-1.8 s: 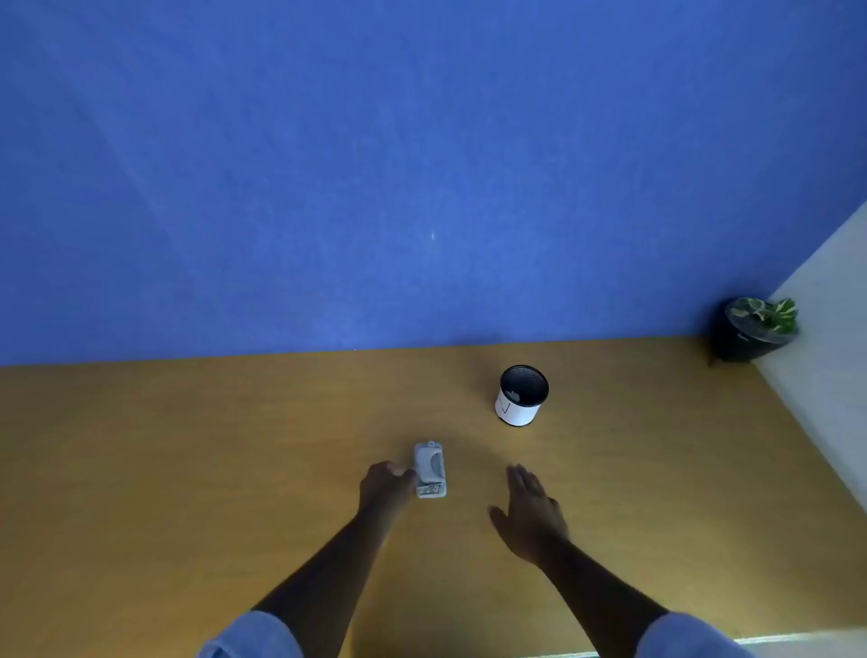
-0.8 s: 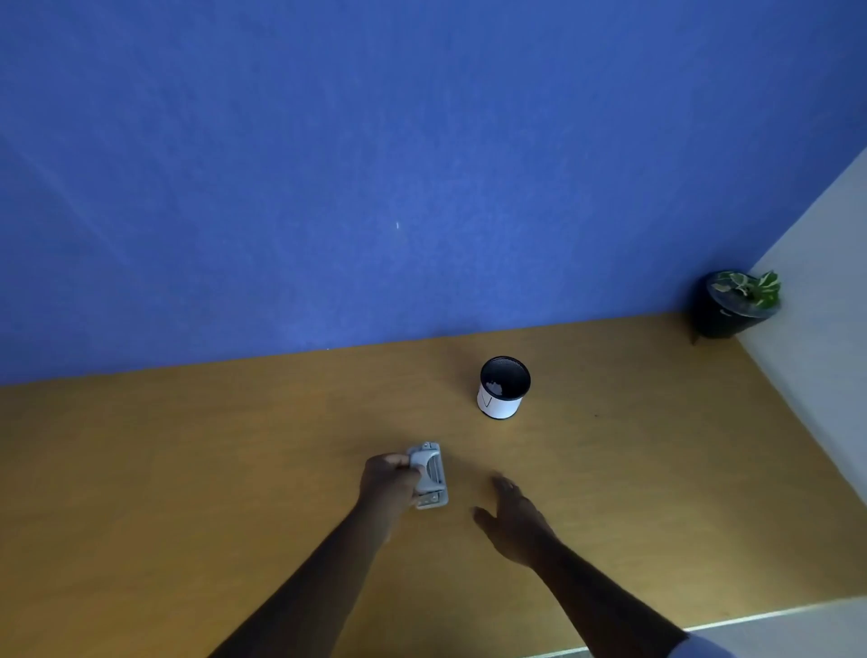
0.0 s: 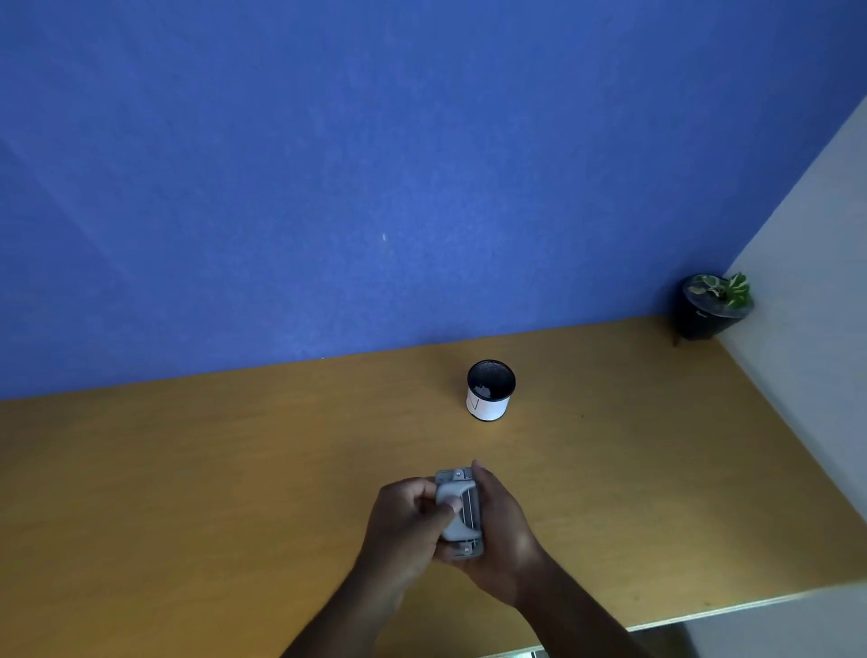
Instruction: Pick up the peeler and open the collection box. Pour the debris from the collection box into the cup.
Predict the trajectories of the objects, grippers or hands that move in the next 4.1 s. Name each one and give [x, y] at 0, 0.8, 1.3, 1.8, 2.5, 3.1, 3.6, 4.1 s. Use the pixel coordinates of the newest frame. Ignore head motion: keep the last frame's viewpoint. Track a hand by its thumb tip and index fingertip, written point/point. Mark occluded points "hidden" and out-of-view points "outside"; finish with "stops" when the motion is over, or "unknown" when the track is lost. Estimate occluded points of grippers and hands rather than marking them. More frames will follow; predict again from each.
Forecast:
gray metal peeler (hole punch): [459, 511] [458, 523] [465, 520] [447, 484] [397, 449] [398, 453] [385, 448] [380, 452]
translucent plastic collection box: hidden hidden hidden [482, 512] [499, 484] [502, 481] [491, 475] [488, 476]
left hand: [454, 501]/[459, 503] [452, 510]/[461, 514] [460, 511]/[469, 512] [432, 481]/[437, 483] [391, 448]/[387, 438] [391, 461]/[392, 440] [375, 436]/[378, 458] [372, 452]/[372, 462]
right hand: [464, 464]/[427, 491] [471, 475]/[421, 505] [479, 473]/[421, 498] [499, 466]/[436, 485] [516, 444]/[466, 458] [517, 441]/[470, 456] [507, 434]/[459, 451] [504, 434]/[457, 453]

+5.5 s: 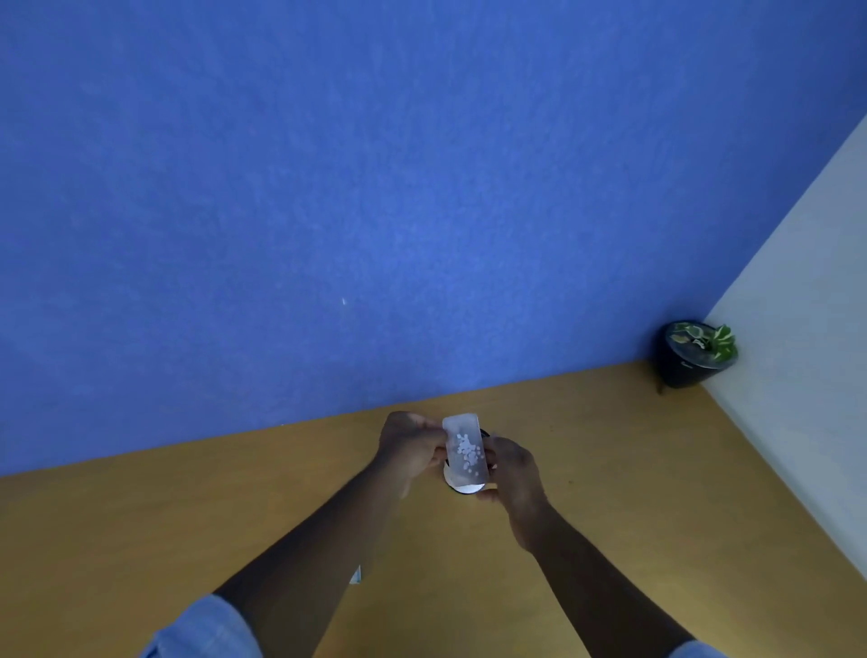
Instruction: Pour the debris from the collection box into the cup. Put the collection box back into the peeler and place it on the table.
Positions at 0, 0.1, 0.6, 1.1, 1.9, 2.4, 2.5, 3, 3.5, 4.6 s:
translucent plastic collection box: [466, 449] [467, 443] [466, 432] [468, 439] [468, 445] [471, 434] [469, 431] [466, 429] [460, 420] [450, 504]
left hand: [447, 438]/[445, 439] [449, 431]/[446, 432] [447, 420]/[449, 421] [452, 424]/[453, 425] [452, 431]/[455, 433] [452, 426]/[456, 426] [449, 424]/[455, 423] [448, 421]/[453, 421] [441, 415]/[440, 413] [328, 602]/[319, 506]
right hand: [493, 444]/[466, 446] [496, 437]/[472, 443] [493, 443]/[500, 415] [486, 451]/[492, 424] [486, 464]/[498, 436] [486, 480]/[486, 471] [486, 479]/[485, 472] [483, 472]/[487, 468] [497, 441]/[490, 434] [466, 468]/[429, 485]

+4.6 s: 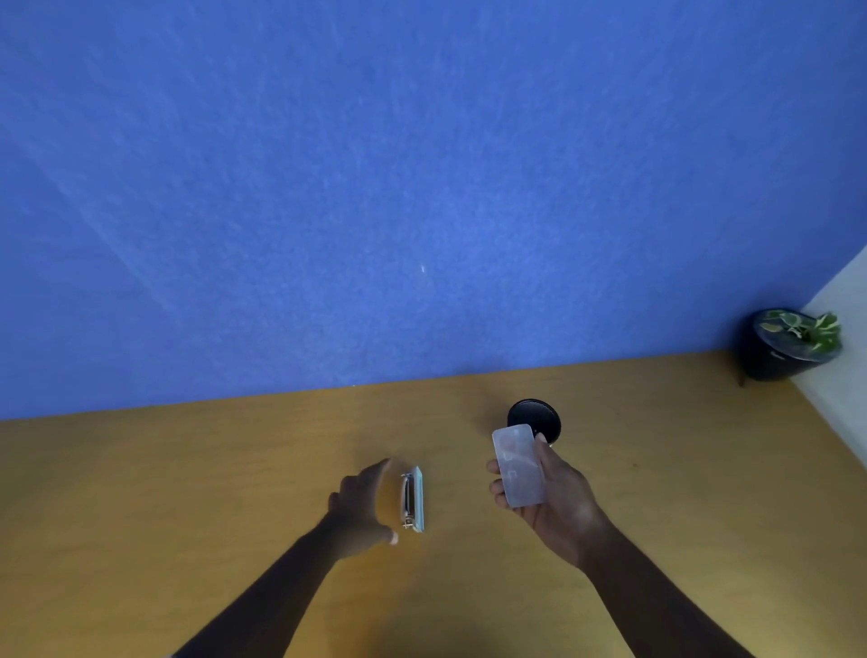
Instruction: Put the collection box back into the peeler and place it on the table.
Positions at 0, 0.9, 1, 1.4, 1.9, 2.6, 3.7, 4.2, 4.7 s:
gray metal peeler (hole punch): [413, 498] [407, 500] [405, 502] [433, 494] [486, 522] [511, 558] [487, 607] [472, 592] [466, 594]
translucent plastic collection box: [519, 465] [512, 495] [510, 493] [492, 494] hidden hidden hidden hidden hidden
left hand: [397, 543]/[389, 460] [424, 533]/[411, 469] [424, 534]/[409, 469] [451, 524]/[440, 457] [484, 535]/[479, 470] [484, 561]/[487, 494] [502, 596]/[464, 517] [434, 537]/[455, 533] [431, 540]/[441, 535]
right hand: [536, 434]/[498, 447] [524, 465]/[490, 476] [521, 465]/[488, 476] [501, 464]/[469, 472] [499, 488]/[458, 492] [518, 510]/[471, 514] [504, 535]/[452, 557] [457, 606]/[458, 553] [452, 607]/[457, 550]

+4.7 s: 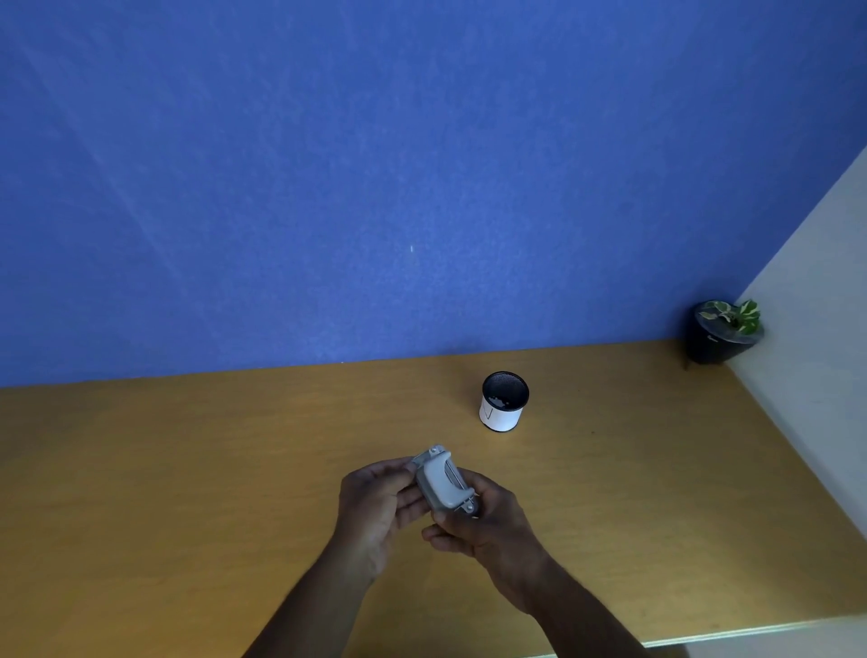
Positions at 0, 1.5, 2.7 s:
gray metal peeler (hole punch): [444, 482] [435, 484] [390, 464]
left hand: [414, 469]/[423, 467] [424, 481]/[427, 478] [382, 460]/[379, 458]
right hand: [431, 514]/[436, 475] [455, 500]/[435, 498] [504, 576]/[520, 513]

